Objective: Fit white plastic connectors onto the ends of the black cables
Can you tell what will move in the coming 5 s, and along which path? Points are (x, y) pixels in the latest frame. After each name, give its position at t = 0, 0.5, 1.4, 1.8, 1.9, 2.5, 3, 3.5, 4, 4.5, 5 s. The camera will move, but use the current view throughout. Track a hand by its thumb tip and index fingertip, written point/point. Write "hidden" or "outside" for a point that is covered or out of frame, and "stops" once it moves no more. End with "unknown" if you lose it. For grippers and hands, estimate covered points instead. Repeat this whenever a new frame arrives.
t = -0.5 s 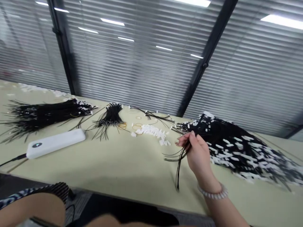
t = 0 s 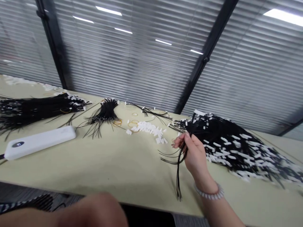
small bunch of black cables with a white end: (180, 156) (160, 138) (169, 158) (169, 168) (168, 167) (165, 162) (164, 161) (164, 161) (157, 162) (157, 165) (164, 167)
white plastic connector: hidden hidden hidden (158, 138) (157, 139) (160, 137) (163, 145) (162, 143) (156, 148) (154, 151) (158, 145)
right hand: (185, 134)/(180, 140) (162, 140)/(160, 138) (164, 153)/(170, 166) (158, 140)/(160, 141) (156, 141)/(158, 141) (162, 140)/(162, 142) (163, 138)/(162, 139) (161, 145)/(159, 140) (154, 150)/(153, 144) (154, 152)/(150, 147) (156, 147)/(155, 146)

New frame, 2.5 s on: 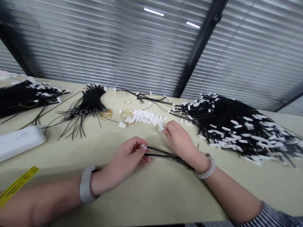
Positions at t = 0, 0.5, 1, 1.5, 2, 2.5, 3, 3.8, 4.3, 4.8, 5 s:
small bunch of black cables with a white end: (170, 157) (169, 155) (170, 155) (163, 156) (164, 159) (171, 161) (166, 163) (167, 165) (163, 170) (172, 172) (168, 174)
white plastic connector: (162, 129) (168, 139) (166, 138) (160, 147) (158, 149) (162, 142) (154, 150) (155, 151) (156, 152) (155, 149) (151, 156)
left hand: (149, 145)/(147, 148) (152, 148)/(149, 150) (153, 149)/(150, 150) (154, 151)/(151, 151) (154, 155)/(153, 155) (154, 156)/(153, 158) (154, 158)/(152, 161) (149, 157)/(151, 160) (155, 159)/(151, 162) (154, 151)/(155, 157) (149, 142)/(152, 162)
right hand: (165, 131)/(166, 135) (167, 130)/(165, 131) (166, 141)/(163, 134) (158, 149)/(155, 142) (157, 150)/(151, 145) (159, 145)/(157, 142) (154, 152)/(150, 149) (159, 155)/(168, 166) (157, 153)/(154, 154) (156, 144)/(157, 151) (152, 148)/(154, 156)

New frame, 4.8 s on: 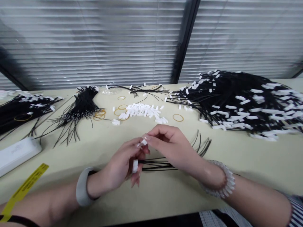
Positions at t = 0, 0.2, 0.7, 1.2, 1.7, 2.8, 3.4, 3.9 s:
small bunch of black cables with a white end: (166, 165) (161, 167) (163, 165) (156, 166) (154, 165) (164, 188) (168, 184) (167, 183)
white plastic connector: (144, 143) (140, 151) (136, 141) (134, 141) (137, 139) (136, 140) stops
left hand: (145, 145)/(147, 151) (137, 136)/(145, 156) (137, 134)/(137, 153) (131, 130)/(138, 150) (136, 132)/(139, 151) (135, 134)/(140, 151) (136, 134)/(140, 149) (133, 132)/(138, 150)
right hand: (144, 138)/(147, 144) (139, 142)/(144, 150) (143, 142)/(150, 151) (144, 158)/(156, 164) (139, 165)/(152, 173) (141, 164)/(157, 175) (170, 122)/(166, 117) (157, 135)/(155, 138)

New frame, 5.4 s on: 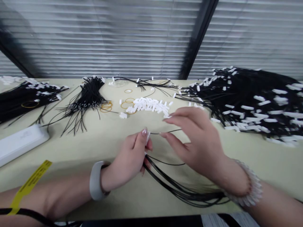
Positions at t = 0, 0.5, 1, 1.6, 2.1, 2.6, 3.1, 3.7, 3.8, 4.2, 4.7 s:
small bunch of black cables with a white end: (182, 190) (179, 188) (178, 187) (183, 177) (177, 178) (177, 178) (177, 180) (180, 188) (179, 187) (175, 186) (180, 187)
white plastic connector: (148, 137) (149, 136) (149, 136) (148, 135) (147, 136) (148, 137) (148, 138) (153, 142) (151, 141) (152, 139) (151, 138)
left hand: (150, 130)/(151, 148) (148, 129)/(151, 147) (150, 129)/(153, 148) (148, 130)/(150, 145) (147, 131)/(150, 147) (149, 132)/(151, 147) (150, 132)/(151, 147) (153, 137)/(152, 158) (150, 134)/(152, 154) stops
right hand: (169, 135)/(167, 132) (158, 156)/(172, 169) (168, 155)/(172, 164) (232, 95)/(244, 64) (167, 136)/(167, 142) (166, 135)/(168, 143) (166, 134)/(177, 147) (162, 138)/(163, 145) (161, 139)/(162, 146) (159, 141)/(161, 149) (162, 135)/(162, 141)

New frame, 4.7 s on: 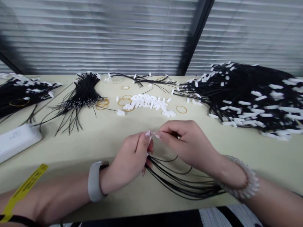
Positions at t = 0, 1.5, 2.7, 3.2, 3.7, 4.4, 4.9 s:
small bunch of black cables with a white end: (180, 183) (176, 166) (174, 170) (174, 170) (175, 176) (171, 172) (174, 165)
white plastic connector: (150, 136) (141, 130) (143, 133) (143, 133) (145, 135) (143, 131) (143, 131)
left hand: (151, 132)/(151, 150) (142, 124)/(144, 140) (141, 122)/(145, 142) (142, 122)/(145, 142) (147, 126)/(148, 147) (143, 122)/(147, 142) (142, 122)/(145, 139)
right hand: (161, 132)/(161, 138) (189, 121)/(185, 122) (172, 131)/(173, 139) (169, 133)/(167, 138) (164, 136)/(157, 137) (157, 155)/(169, 165) (178, 131)/(180, 136)

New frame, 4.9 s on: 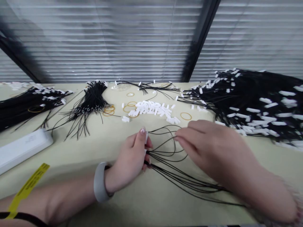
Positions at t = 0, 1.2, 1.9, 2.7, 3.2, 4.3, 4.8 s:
small bunch of black cables with a white end: (178, 174) (178, 179) (177, 179) (178, 185) (178, 186) (178, 189) (177, 191)
white plastic connector: (146, 137) (148, 140) (148, 141) (151, 144) stops
left hand: (145, 129)/(149, 146) (149, 132)/(150, 149) (150, 134)/(151, 150) (152, 137)/(152, 156) (152, 135)/(153, 155) (153, 138)/(152, 157) (151, 137)/(150, 156)
right hand: (182, 139)/(183, 144) (173, 139)/(172, 145) (171, 137)/(177, 147) (166, 140)/(165, 146) (164, 143)/(163, 148) (159, 142)/(157, 150) (158, 144)/(157, 152)

